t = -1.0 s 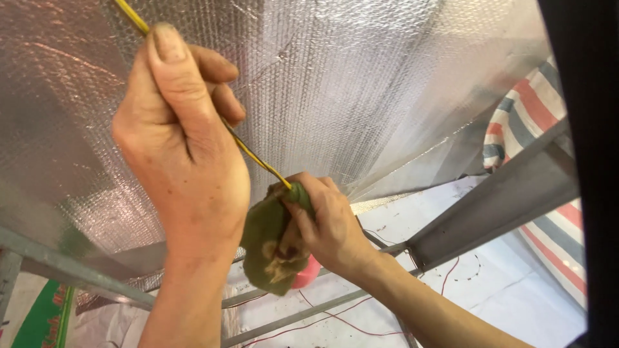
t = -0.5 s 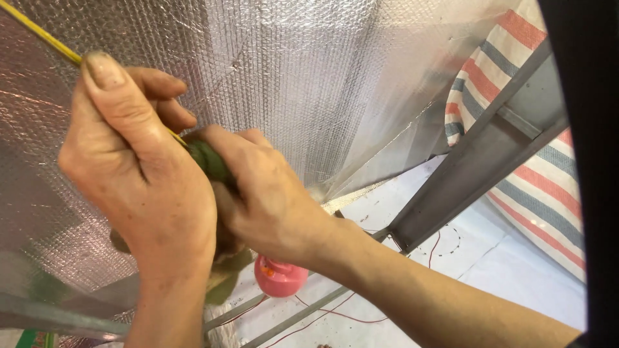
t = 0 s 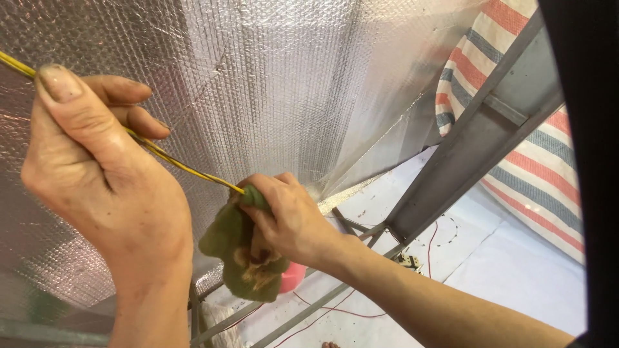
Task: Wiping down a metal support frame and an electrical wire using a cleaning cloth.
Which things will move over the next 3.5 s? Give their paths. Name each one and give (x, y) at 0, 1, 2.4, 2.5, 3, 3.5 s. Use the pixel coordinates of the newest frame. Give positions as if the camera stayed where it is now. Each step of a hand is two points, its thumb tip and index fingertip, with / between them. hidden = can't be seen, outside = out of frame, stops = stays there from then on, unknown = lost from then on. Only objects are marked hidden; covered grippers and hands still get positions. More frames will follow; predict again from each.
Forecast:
olive green cleaning cloth: (244, 244) (218, 247) (226, 235) (198, 220) (193, 222) (221, 246)
yellow electrical wire: (140, 140) (137, 149) (131, 144) (132, 146) (35, 94) (131, 149)
left hand: (57, 80)/(125, 101) (43, 93)/(138, 112) (46, 96)/(132, 109) (47, 99)/(133, 110) (44, 103)/(136, 112) (42, 103)/(129, 114)
right hand: (252, 203)/(240, 199) (203, 198)/(204, 199) (221, 200)/(211, 190) (183, 194)/(170, 178) (178, 195)/(161, 175) (228, 199)/(204, 171)

